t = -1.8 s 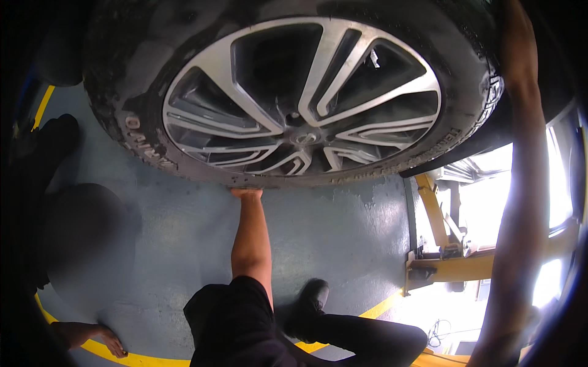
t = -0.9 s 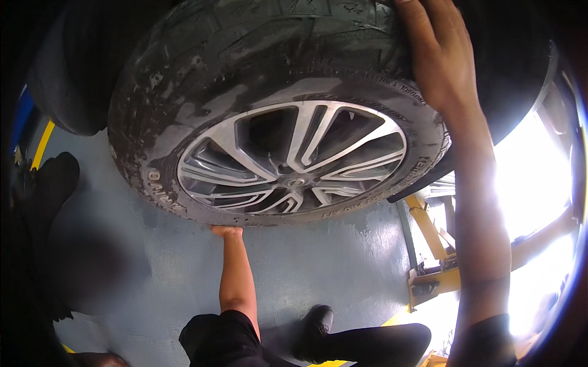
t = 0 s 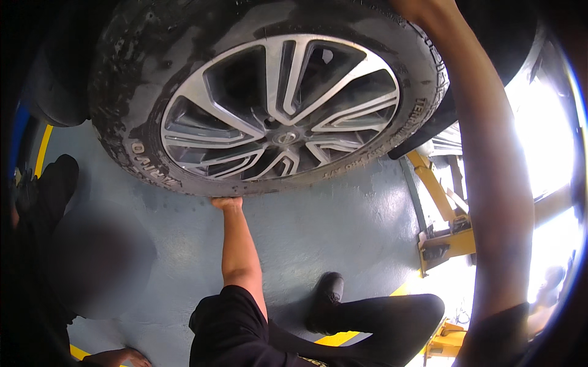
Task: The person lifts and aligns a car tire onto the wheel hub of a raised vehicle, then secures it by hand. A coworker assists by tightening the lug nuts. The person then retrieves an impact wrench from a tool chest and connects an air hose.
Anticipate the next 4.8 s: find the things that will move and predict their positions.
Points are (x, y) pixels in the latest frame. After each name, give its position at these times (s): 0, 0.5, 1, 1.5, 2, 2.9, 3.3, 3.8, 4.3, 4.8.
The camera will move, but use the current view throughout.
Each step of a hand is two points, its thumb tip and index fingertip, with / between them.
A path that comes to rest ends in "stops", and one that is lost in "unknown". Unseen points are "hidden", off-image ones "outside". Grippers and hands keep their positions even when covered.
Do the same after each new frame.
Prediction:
black tire on silver alloy wheel: (277, 96) (266, 93) (272, 89) (274, 91) (268, 84) (286, 67) (291, 66) (289, 70) (292, 70) (283, 70)
left hand: (208, 188)/(214, 172) (222, 192)/(230, 179) (226, 193)/(231, 180) (224, 191)/(230, 177) (226, 194)/(232, 182) (70, 97)/(84, 86) (74, 91)/(86, 79) (75, 91)/(86, 79) (75, 90)/(87, 78) (69, 109)/(76, 100)
right hand: outside outside outside outside outside (399, 112)/(389, 106) (398, 114)/(391, 111) (397, 114)/(389, 109) (398, 113)/(390, 108) (393, 114)/(390, 107)

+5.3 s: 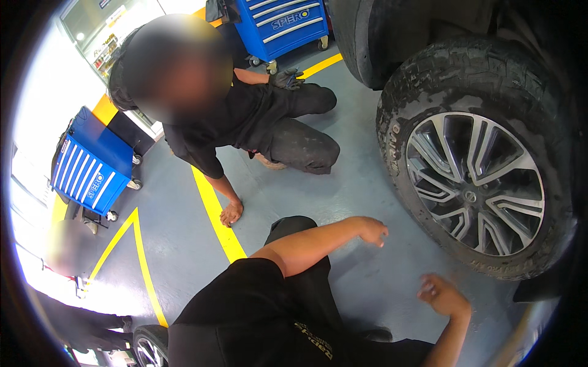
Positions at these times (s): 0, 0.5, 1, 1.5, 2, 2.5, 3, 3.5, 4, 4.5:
left hand: (380, 246)/(383, 235) (367, 244)/(368, 234) (375, 234)/(377, 228) (375, 79)/(386, 83) (377, 81)/(386, 83) (386, 83)/(390, 85) (380, 82)/(386, 85) (378, 85)/(385, 88) (381, 91)/(383, 90) (391, 96)/(383, 88)
right hand: (429, 287)/(430, 278) (423, 291)/(431, 274) (435, 287)/(439, 276) (548, 276)/(548, 263) (546, 279)/(548, 266) (544, 283)/(546, 276) (542, 277)/(547, 274) (540, 280)/(544, 276) (535, 275)/(540, 272) (533, 272)/(538, 268)

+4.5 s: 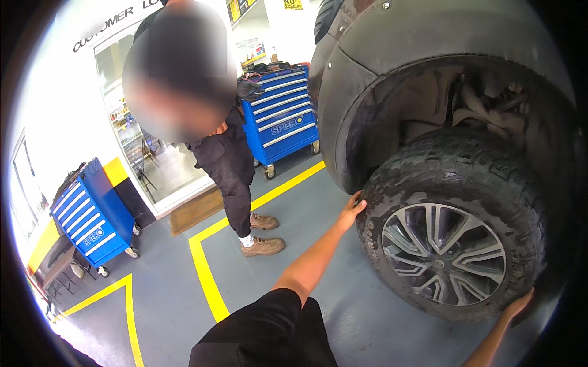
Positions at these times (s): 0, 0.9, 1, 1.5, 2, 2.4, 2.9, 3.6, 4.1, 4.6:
black tire on silver alloy wheel: (448, 229) (461, 225) (450, 216) (459, 228) (462, 234) (463, 238) (461, 241) (456, 245) (459, 241) (471, 234)
left hand: (365, 199)/(359, 192) (412, 267)/(410, 275) (381, 289)/(387, 295) (392, 287)/(405, 281) (393, 290)/(404, 285) (393, 292)/(403, 291) (393, 292)/(402, 290) (393, 295)/(401, 292) (395, 294)/(403, 294) (370, 299)/(374, 308)
right hand: (529, 292)/(534, 286) (489, 155)/(501, 147) (478, 149)/(490, 145) (482, 144)/(494, 145) (489, 147)/(500, 142) (489, 143)/(497, 142) (486, 141)/(495, 142) (460, 138)/(477, 138) (460, 141)/(478, 136) (456, 162)/(470, 155)

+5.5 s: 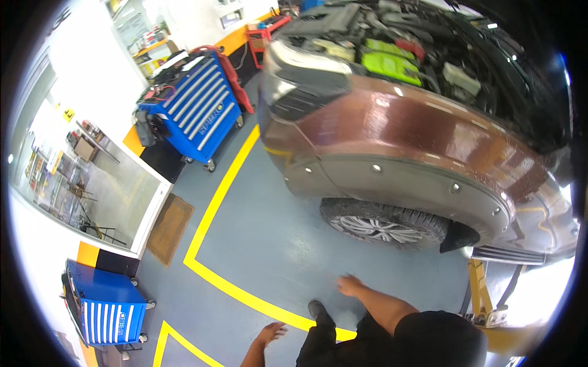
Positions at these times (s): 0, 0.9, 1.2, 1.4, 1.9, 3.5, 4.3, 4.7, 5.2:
left hand: (276, 324)/(281, 325) (164, 237)/(170, 239) (173, 253)/(175, 252) (182, 197)/(184, 201) (218, 91)/(220, 95) (277, 39)/(276, 42) (318, 20)/(317, 23) (333, 22)/(331, 24) (360, 21)/(359, 24)
right hand: (340, 288)/(339, 282) (274, 230)/(276, 231) (267, 202)/(270, 204) (274, 208)/(276, 210) (257, 140)/(259, 145) (316, 44)/(317, 48) (330, 36)/(329, 39) (334, 35)/(332, 38) (331, 29)/(330, 31)

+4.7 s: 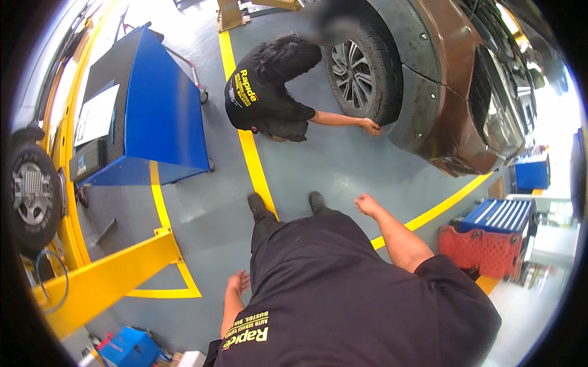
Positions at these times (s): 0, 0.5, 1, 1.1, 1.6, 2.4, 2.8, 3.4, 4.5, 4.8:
left hand: (240, 268)/(243, 269) (176, 204)/(179, 205) (191, 211)/(194, 211) (183, 213)/(186, 214) (192, 218)/(195, 220) (190, 216)/(193, 216) (189, 218)/(192, 218) (194, 218)/(197, 219) stops
right hand: (353, 204)/(354, 204) (321, 233)/(321, 234) (315, 233)/(315, 234) (312, 223)/(313, 224) (310, 217)/(312, 217) (314, 227)/(316, 228) stops

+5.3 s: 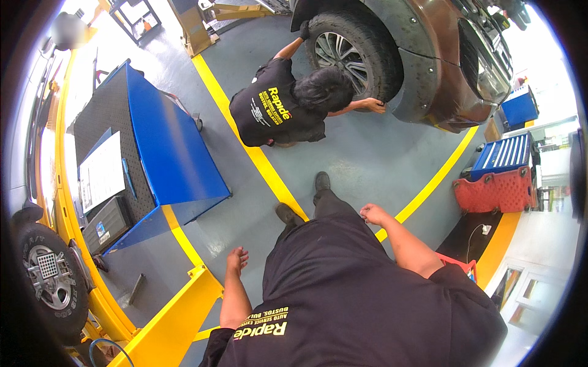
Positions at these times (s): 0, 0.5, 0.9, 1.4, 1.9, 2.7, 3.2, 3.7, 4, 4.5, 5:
left hand: (241, 248)/(242, 248) (235, 245)/(237, 245) (237, 247)/(239, 247) (238, 246)/(240, 245) (255, 238)/(265, 232) outside outside (345, 157)/(342, 145) (289, 182)/(283, 183) (224, 203)/(223, 205) (231, 202)/(232, 202)
right hand: (360, 212)/(361, 212) (355, 211)/(357, 210) (355, 212)/(356, 209) (355, 209)/(356, 205) (355, 207)/(356, 207) (352, 205)/(353, 204) (347, 192)/(348, 193) (363, 177)/(363, 179) (385, 157)/(384, 159) (346, 212)/(344, 216) (341, 212)/(340, 213)

